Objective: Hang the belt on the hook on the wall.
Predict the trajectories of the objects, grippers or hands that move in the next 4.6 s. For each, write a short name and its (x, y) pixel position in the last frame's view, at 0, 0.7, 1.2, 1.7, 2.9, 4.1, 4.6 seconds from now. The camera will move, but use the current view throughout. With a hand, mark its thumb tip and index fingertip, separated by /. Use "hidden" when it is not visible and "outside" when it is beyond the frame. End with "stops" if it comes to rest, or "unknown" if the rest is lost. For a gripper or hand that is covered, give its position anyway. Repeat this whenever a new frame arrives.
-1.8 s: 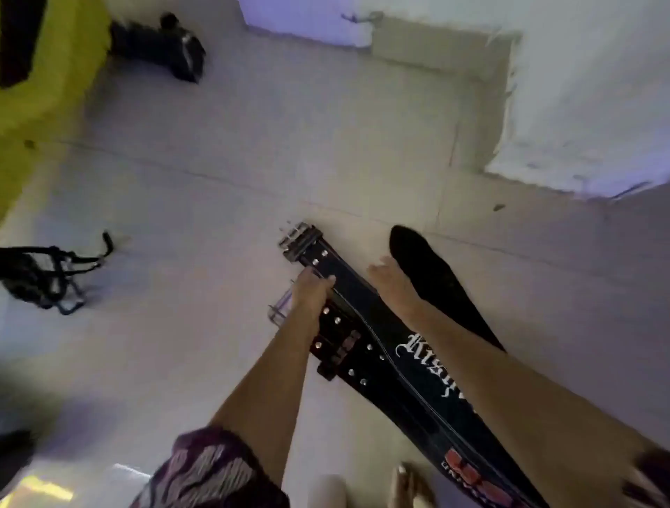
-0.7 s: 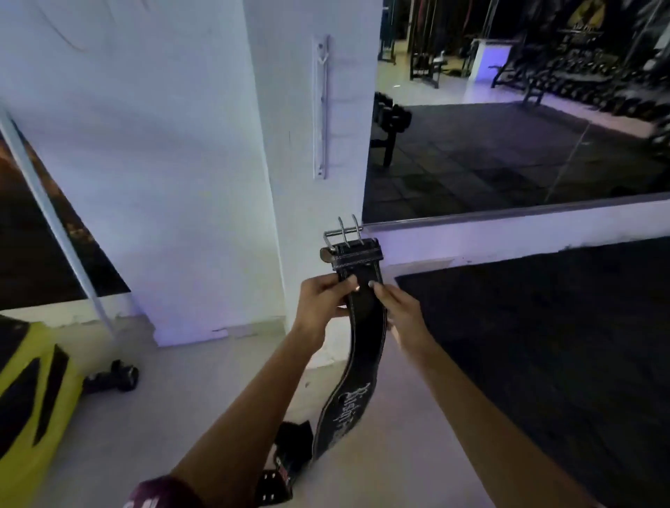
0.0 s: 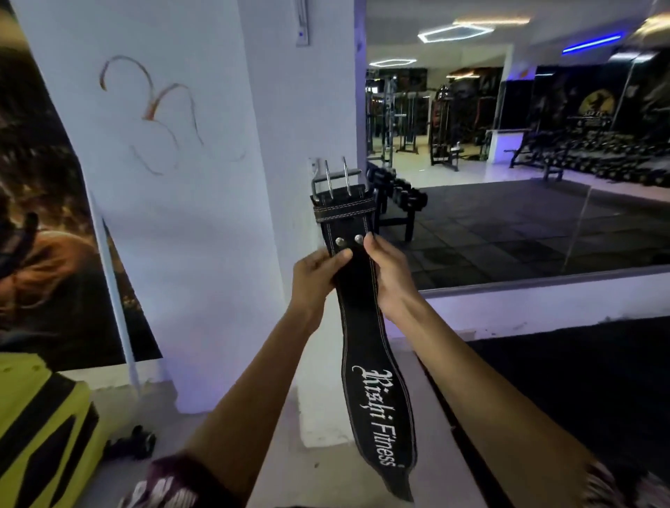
black Rishi Fitness weightlifting belt: (375, 393) (328, 346) (354, 359) (382, 361) (358, 374) (351, 396) (339, 378)
left hand: (352, 258)/(356, 253) (339, 216)/(339, 204) (345, 219)/(347, 213) (371, 347)/(373, 341) (362, 271)/(368, 271) (340, 274)/(342, 264) (332, 257)/(340, 252)
right hand: (360, 235)/(347, 237) (342, 310)/(346, 311) (356, 334)/(362, 333) (388, 276)/(392, 268) (375, 381)/(380, 378) (349, 276)/(345, 266) (351, 217)/(341, 228)

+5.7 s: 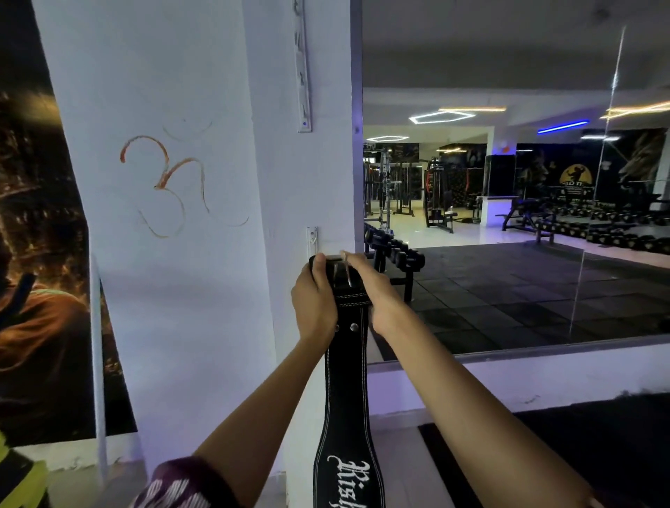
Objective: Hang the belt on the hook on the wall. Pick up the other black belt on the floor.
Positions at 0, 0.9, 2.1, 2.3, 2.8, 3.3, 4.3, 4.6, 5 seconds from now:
black Rishi Fitness weightlifting belt: (348, 445) (296, 217) (307, 182) (306, 184) (296, 211) (270, 238) (301, 252) stops
left hand: (313, 253)/(332, 267) (281, 109)/(289, 135) (295, 81)/(290, 100) (297, 80)/(292, 97) (296, 214)/(301, 214) (296, 299)/(297, 306) outside outside outside
right hand: (340, 252)/(337, 268) (316, 103)/(307, 135) (301, 81)/(307, 96) (304, 82)/(308, 96) (317, 211)/(314, 208) (329, 288)/(326, 291) outside outside outside

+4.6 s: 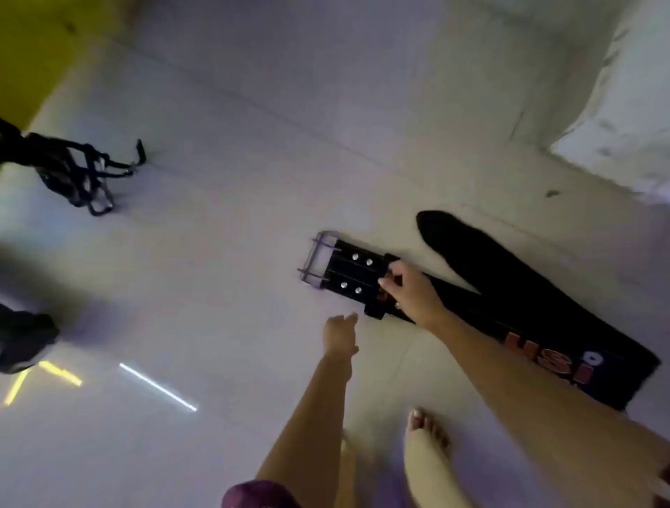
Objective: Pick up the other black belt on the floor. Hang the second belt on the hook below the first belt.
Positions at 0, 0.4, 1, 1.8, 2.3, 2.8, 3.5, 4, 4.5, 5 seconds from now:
black USI weightlifting belt: (513, 330) (471, 339) hidden hidden hidden hidden hidden hidden hidden hidden
left hand: (356, 317)/(361, 324) (353, 298)/(361, 300) unknown

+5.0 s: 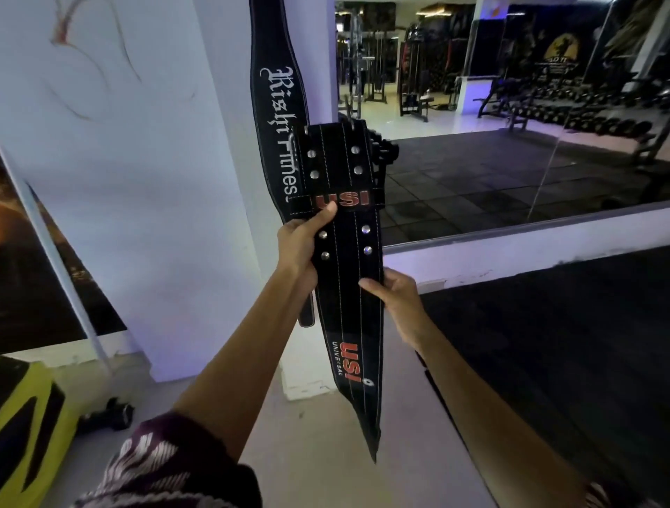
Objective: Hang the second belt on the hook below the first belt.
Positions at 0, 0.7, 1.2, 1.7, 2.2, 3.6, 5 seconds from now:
black USI weightlifting belt: (350, 309) (337, 325) (334, 348) (338, 349) (344, 348) (263, 38) outside
left hand: (339, 209)/(337, 212) (328, 234)/(329, 232) (325, 246)/(333, 239) (314, 228)/(314, 195) (312, 199)/(328, 215) outside outside
right hand: (361, 284)/(357, 272) (354, 374)/(358, 371) (354, 216)/(341, 216) (361, 195)/(347, 196) (355, 201)/(342, 205) outside outside

